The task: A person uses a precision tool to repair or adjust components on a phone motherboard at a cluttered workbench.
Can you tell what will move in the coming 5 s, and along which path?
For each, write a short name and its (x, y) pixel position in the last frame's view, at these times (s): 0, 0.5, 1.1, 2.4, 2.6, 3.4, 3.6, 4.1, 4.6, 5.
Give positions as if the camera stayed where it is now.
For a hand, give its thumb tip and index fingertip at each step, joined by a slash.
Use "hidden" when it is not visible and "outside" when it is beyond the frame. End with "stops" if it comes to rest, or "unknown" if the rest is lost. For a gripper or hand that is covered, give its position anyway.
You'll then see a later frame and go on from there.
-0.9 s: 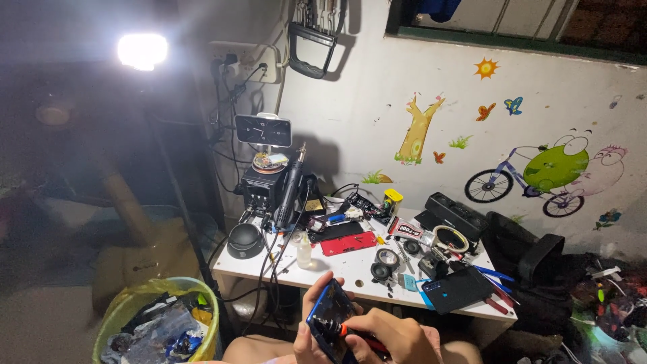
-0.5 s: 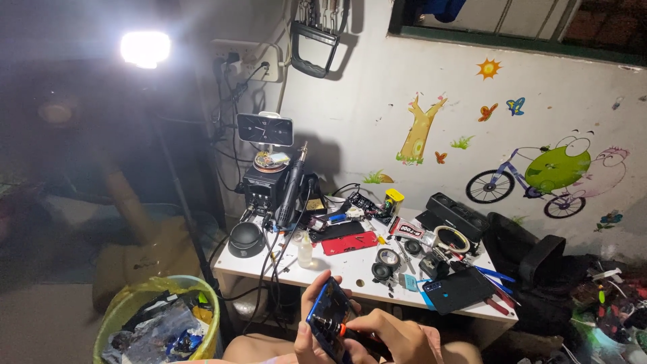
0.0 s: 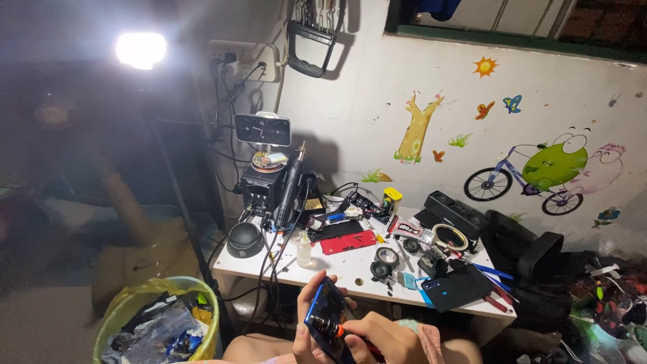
orange and black precision screwdriver: (361, 342) (360, 345) (357, 348) (360, 349) (359, 350) (363, 349) (364, 349) (362, 349) (358, 354) (374, 346)
right hand: (350, 333)/(339, 327) (350, 335)/(338, 330) (340, 339)/(339, 330) (343, 348)/(339, 329) (347, 346)/(336, 335) (353, 339)/(343, 339) (344, 352)/(349, 332) (343, 351)/(343, 336) (349, 347)/(342, 345) (361, 337)/(352, 332)

